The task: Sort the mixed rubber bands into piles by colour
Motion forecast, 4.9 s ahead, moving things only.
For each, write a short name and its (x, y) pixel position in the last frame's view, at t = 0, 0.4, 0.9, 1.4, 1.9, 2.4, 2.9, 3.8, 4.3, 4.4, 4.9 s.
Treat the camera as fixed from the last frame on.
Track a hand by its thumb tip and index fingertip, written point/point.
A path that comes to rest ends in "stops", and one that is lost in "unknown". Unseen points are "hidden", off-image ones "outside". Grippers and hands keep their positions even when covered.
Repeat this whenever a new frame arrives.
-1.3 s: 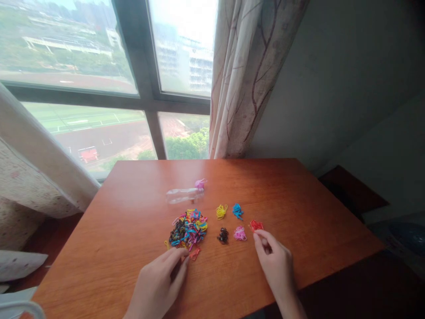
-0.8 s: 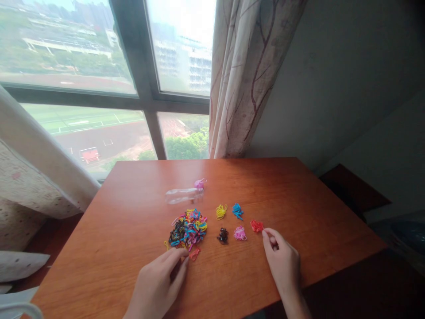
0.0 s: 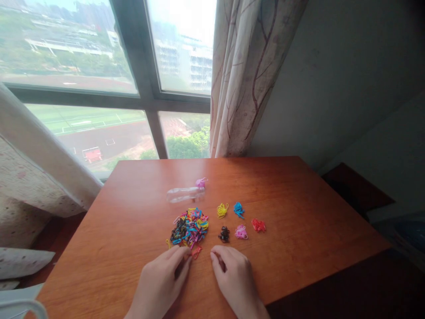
black rubber band: hidden hidden hidden hidden hidden hidden hidden hidden (202, 247) (202, 247) (227, 244)
left hand: (189, 259)/(192, 258) (189, 259)/(192, 258) (183, 254)/(187, 247) (180, 252)/(182, 233) (183, 242)/(185, 227) (184, 252)/(190, 235) (181, 253)/(189, 234) (183, 264)/(191, 245) (182, 265)/(192, 250) (182, 267)/(192, 252) (182, 266)/(191, 255)
right hand: (217, 253)/(212, 258) (215, 251)/(209, 252) (200, 241)/(196, 237) (204, 244)/(197, 244) (206, 247)/(200, 248) (213, 242)/(205, 235) (201, 243)/(201, 224) (214, 254)/(212, 242) (209, 250)/(205, 252) (209, 250)/(205, 252) (232, 246)/(227, 248)

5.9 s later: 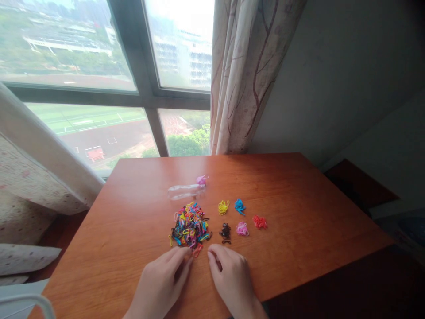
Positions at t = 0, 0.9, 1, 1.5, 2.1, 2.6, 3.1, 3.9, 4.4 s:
red rubber band: (195, 253) (192, 248) (191, 249) (191, 251) (204, 258) (253, 228) (264, 221) (266, 230) (266, 229)
left hand: (188, 260)/(193, 258) (187, 256)/(188, 256) (186, 256)/(188, 256) (188, 255)/(190, 257) (195, 263)/(199, 265) (190, 263)/(195, 263) (188, 263)/(194, 261) stops
right hand: (215, 252)/(208, 258) (215, 253)/(208, 260) (214, 253)/(208, 260) (214, 254)/(209, 261) (213, 257)/(208, 259) (258, 231)/(255, 234) (269, 223)/(266, 222) (270, 231)/(267, 231) (272, 229)/(269, 231)

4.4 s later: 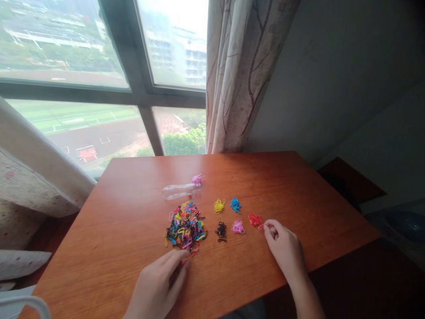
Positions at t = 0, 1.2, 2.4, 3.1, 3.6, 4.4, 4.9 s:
red rubber band: (195, 251) (195, 251) (195, 251) (197, 253) (200, 254) (215, 259) (264, 225)
black rubber band: hidden hidden (195, 244) (208, 237) (201, 251) (220, 232) hidden
left hand: (183, 264)/(191, 259) (188, 252)/(190, 252) (192, 250)/(193, 254) (200, 243)/(203, 245) (192, 257)/(196, 259) (213, 238)/(215, 243) (185, 258)/(188, 260)
right hand: (267, 227)/(265, 229) (216, 254)/(212, 261) (216, 255)/(212, 263) (217, 258)/(212, 265) (207, 254)/(203, 259) (223, 263)/(215, 267) (268, 227)/(266, 228)

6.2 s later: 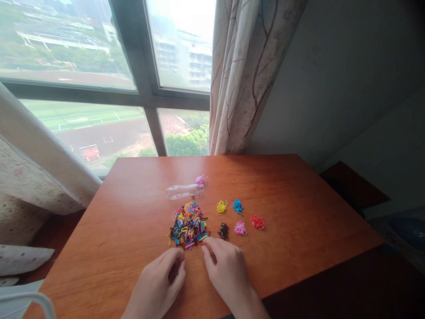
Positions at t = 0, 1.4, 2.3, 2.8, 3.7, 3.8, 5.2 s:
black rubber band: (202, 244) (224, 229) hidden hidden hidden hidden hidden
black rubber band: hidden hidden hidden hidden (198, 247) (199, 246) (226, 236)
left hand: (180, 263)/(183, 267) (181, 261)/(187, 260) (187, 245)/(190, 234) (180, 258)/(187, 245) (182, 258)/(187, 257) (182, 259)/(188, 253) (186, 251)/(192, 248)
right hand: (208, 247)/(202, 245) (229, 231)/(226, 234) (206, 250)/(204, 234) (203, 250)/(197, 243) (202, 253)/(198, 252) (204, 252)/(199, 253) (232, 241)/(227, 238)

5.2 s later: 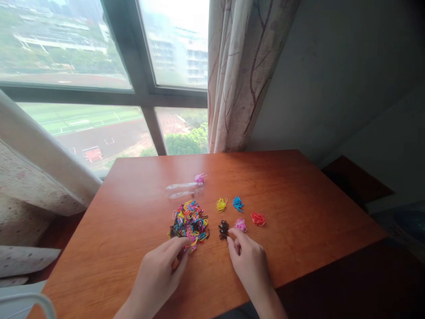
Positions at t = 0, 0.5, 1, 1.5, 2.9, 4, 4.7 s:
yellow rubber band: (191, 245) (221, 201) (222, 204) hidden hidden hidden hidden
left hand: (186, 250)/(192, 246) (216, 202)/(215, 207) (209, 202)/(207, 207) (176, 255)/(183, 247) (207, 229)/(210, 234) (179, 259)/(186, 255) (179, 259)/(186, 252)
right hand: (233, 238)/(228, 235) (218, 257)/(210, 254) (218, 255)/(209, 256) (211, 256)/(204, 257) (221, 255)/(212, 255) (219, 242)/(214, 239) (197, 255)/(190, 256)

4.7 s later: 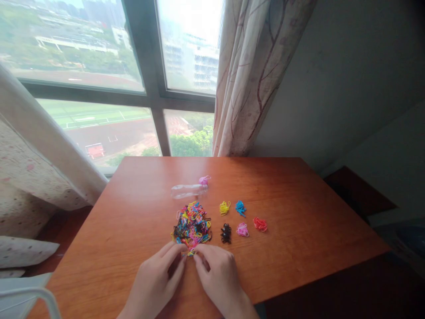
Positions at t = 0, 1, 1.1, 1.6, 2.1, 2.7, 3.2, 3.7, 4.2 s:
yellow rubber band: (191, 253) (190, 253) (191, 254) (226, 239) (227, 207) (225, 209) hidden hidden hidden
black rubber band: hidden hidden hidden hidden hidden hidden (190, 255) (192, 254) (225, 235)
right hand: (200, 256)/(193, 256) (195, 258)/(191, 256) (195, 256)/(192, 255) (230, 244)/(227, 244) (231, 207)/(229, 205) (205, 255)/(197, 250) (199, 259)/(194, 261) (200, 259)/(196, 264) (232, 238)/(226, 237)

